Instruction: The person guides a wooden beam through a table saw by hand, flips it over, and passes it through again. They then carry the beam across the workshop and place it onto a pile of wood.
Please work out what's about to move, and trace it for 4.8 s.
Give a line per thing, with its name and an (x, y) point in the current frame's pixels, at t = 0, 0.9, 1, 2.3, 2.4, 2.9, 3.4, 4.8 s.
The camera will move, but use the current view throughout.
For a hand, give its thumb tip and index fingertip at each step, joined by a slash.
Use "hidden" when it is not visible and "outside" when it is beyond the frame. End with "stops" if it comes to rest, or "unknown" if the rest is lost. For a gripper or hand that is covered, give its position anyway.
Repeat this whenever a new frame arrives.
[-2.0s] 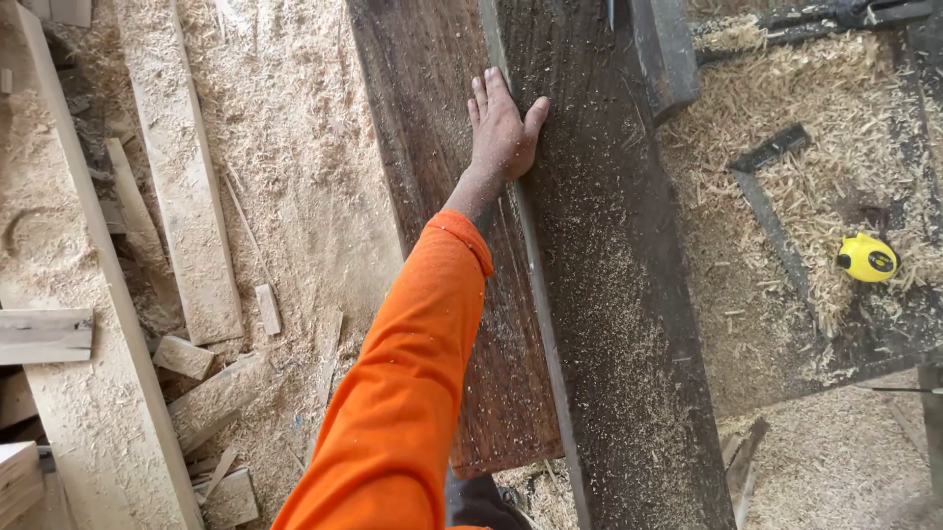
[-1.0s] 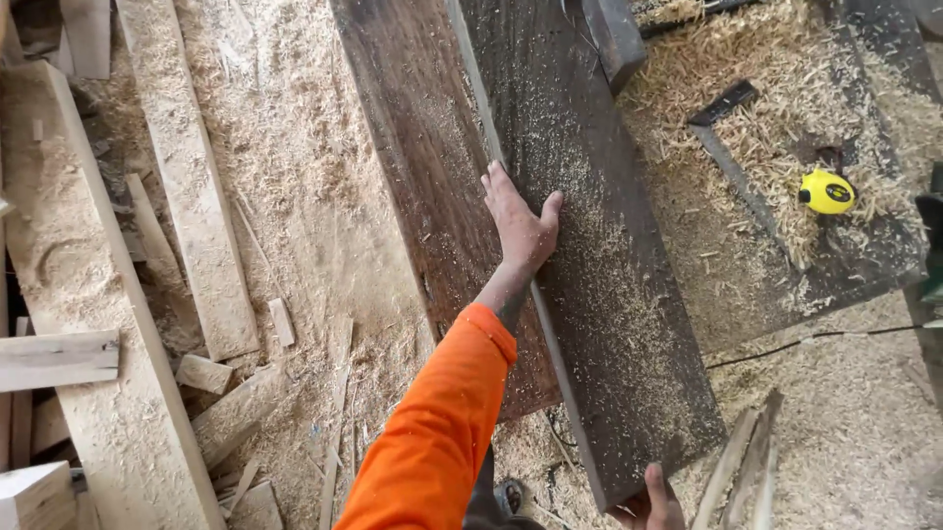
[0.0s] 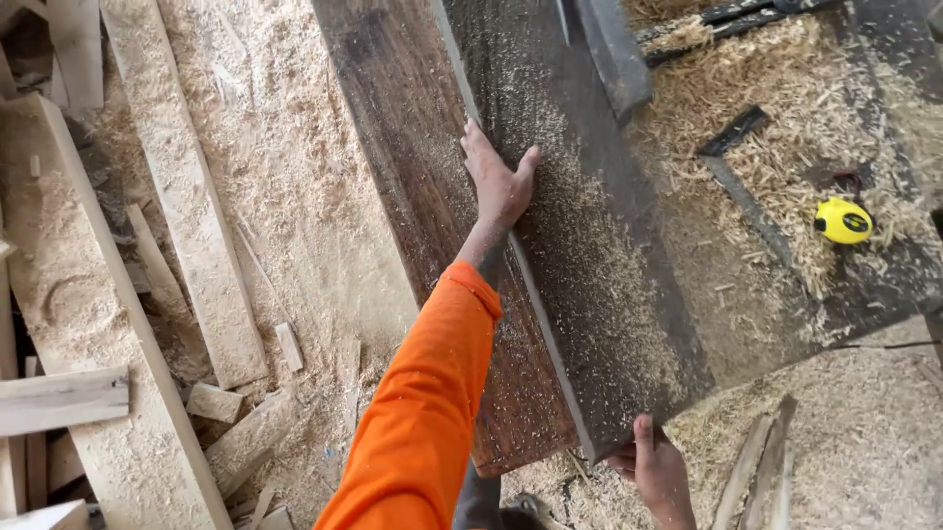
dark wooden beam: (572, 213) (577, 207) (572, 204) (556, 139) (553, 134) (514, 79) (509, 53) outside
left hand: (537, 152)/(468, 122) (558, 193)/(483, 157) (556, 186)/(481, 151) (523, 98)/(449, 59) (510, 88)/(450, 56) (480, 237)/(456, 204) (480, 244)/(467, 213) (499, 262)/(481, 235)
right hand: (646, 416)/(626, 445) (565, 382)/(571, 326) (562, 377)/(569, 320) (532, 279)/(537, 221) (526, 264)/(533, 206) (497, 199)/(496, 137) (481, 152)/(477, 88) outside

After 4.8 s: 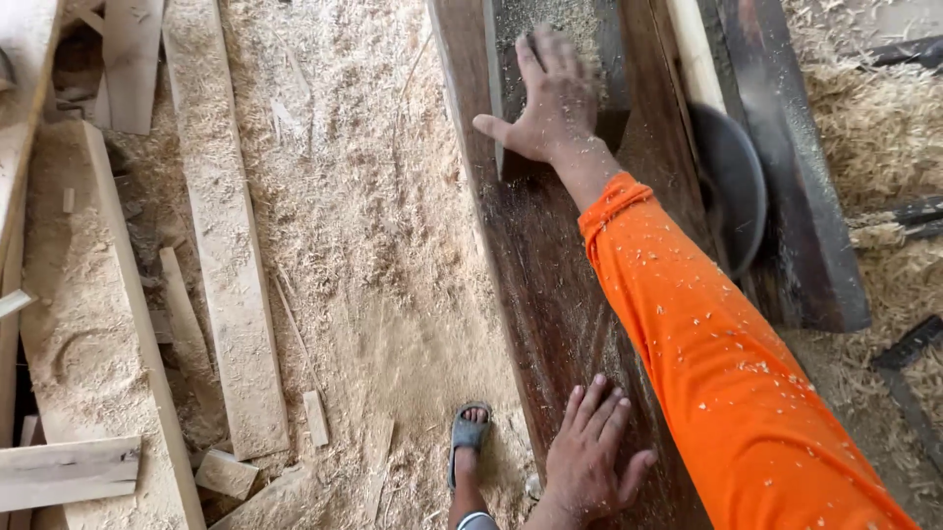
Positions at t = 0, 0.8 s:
right hand: (490, 111)/(523, 28) (509, 89)/outside

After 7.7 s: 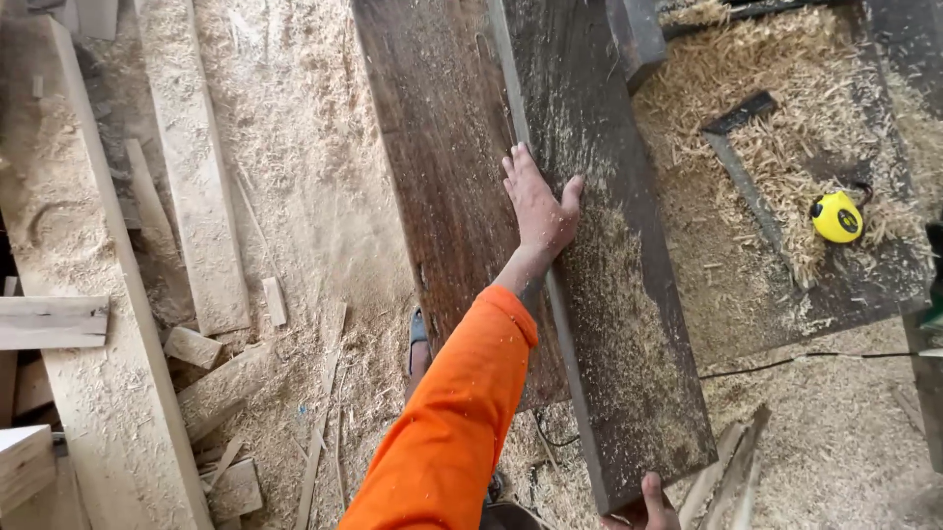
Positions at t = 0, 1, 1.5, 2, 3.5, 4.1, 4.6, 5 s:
dark wooden beam: (601, 236) (581, 196) (580, 175) (583, 181) (566, 107) (545, 58) (528, 23) (521, 1)
left hand: (577, 179)/(516, 145) (546, 101)/(485, 68) (584, 189)/(513, 146) (578, 182)/(508, 136) (556, 83)/(482, 38) (472, 215)/(444, 178) (445, 214)/(419, 180) (444, 208)/(418, 175)
right hand: (652, 495)/(627, 504) (635, 408)/(615, 444) (625, 364)/(615, 412) (569, 356)/(568, 297) (543, 251)/(540, 191) (525, 193)/(519, 130) (510, 134)/(503, 72) (501, 85)/(490, 22)

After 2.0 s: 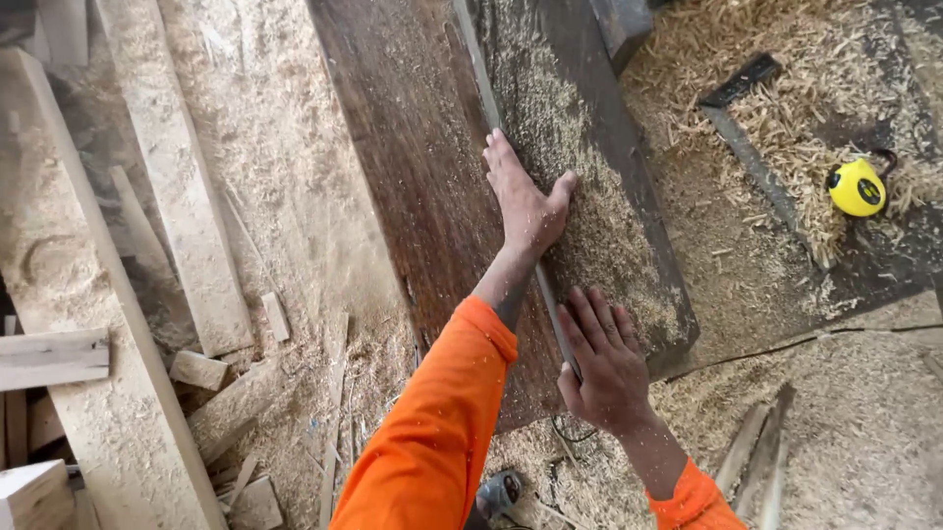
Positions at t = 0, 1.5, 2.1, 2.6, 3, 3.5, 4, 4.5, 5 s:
dark wooden beam: (575, 177) (551, 99) (524, 49) (504, 14) outside outside outside outside outside
left hand: (570, 177)/(494, 134) (541, 74)/(459, 33) (461, 221)/(429, 184) (434, 221)/(404, 188) (432, 215)/(402, 182) (426, 207)/(397, 177) (439, 230)/(407, 197) (439, 225)/(418, 197) (386, 229)/(378, 213)
right hand: (571, 361)/(566, 301) (537, 254)/(529, 191) (515, 193)/(503, 128) (495, 132)/(482, 67) (482, 82)/(465, 16) (463, 31)/outside outside outside (376, 169)/(422, 87)

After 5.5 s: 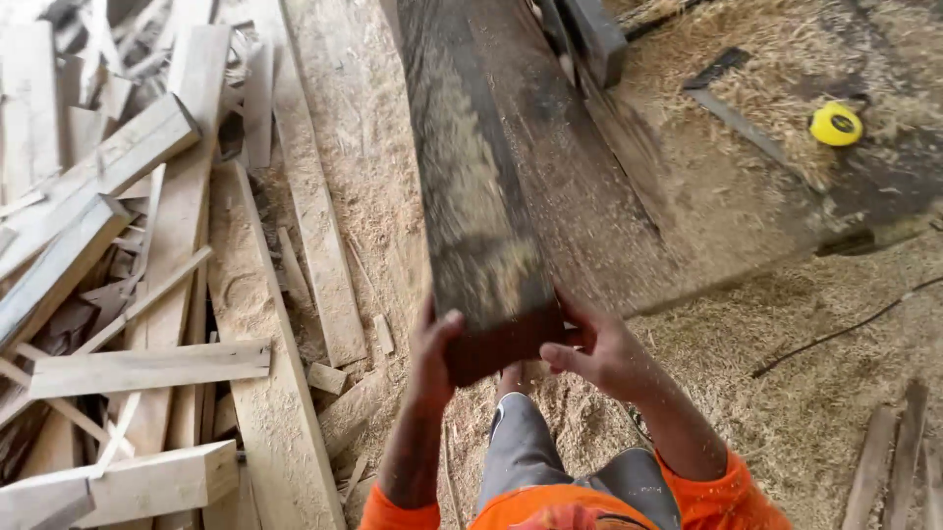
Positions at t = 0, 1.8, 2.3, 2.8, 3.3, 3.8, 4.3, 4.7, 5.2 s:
dark wooden beam: (471, 177) (674, 359) (676, 336) (669, 312) (659, 302) (652, 281) (647, 262) (645, 250) (632, 242)
left hand: (454, 312)/(447, 286) (660, 381)/(603, 343) (645, 307)/(592, 275) (636, 265)/(587, 236) (623, 241)/(576, 215) (611, 215)/(567, 191) (602, 190)/(559, 168) (613, 198)/(562, 179) (610, 218)/(562, 197)

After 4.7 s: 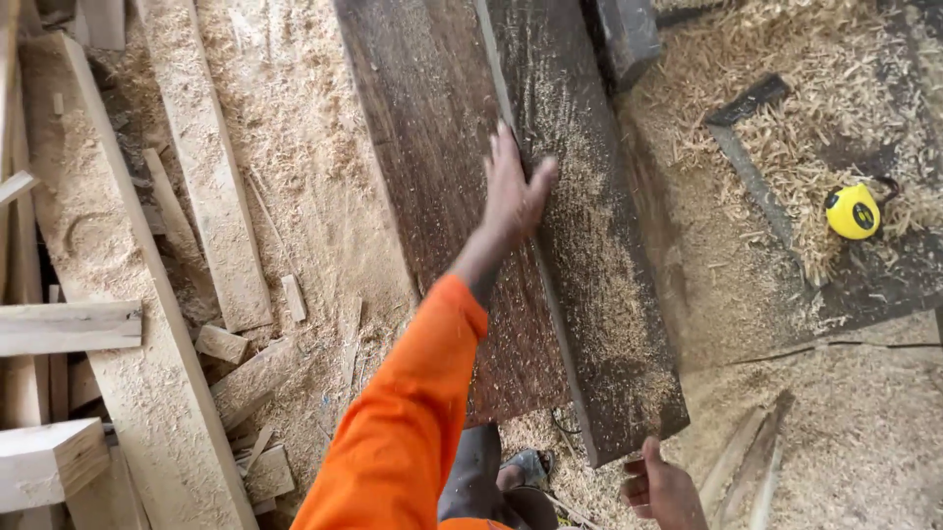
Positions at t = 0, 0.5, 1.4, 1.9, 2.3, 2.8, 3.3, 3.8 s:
dark wooden beam: (582, 221) (569, 212) (558, 192) (552, 170) (546, 149) (526, 102) outside outside
left hand: (554, 157)/(496, 121) (548, 180)/(494, 144) (530, 126)/(475, 90) (521, 93)/(466, 57) (510, 64)/(456, 28) (492, 7)/outside (453, 30)/(399, 8) (398, 61)/(375, 47)
right hand: (652, 438)/(629, 474) (623, 415)/(593, 441) (605, 368)/(579, 398) (597, 337)/(572, 367) (585, 306)/(560, 339) (565, 249)/(536, 283) (467, 109)/(456, 141) (437, 123)/(480, 84)

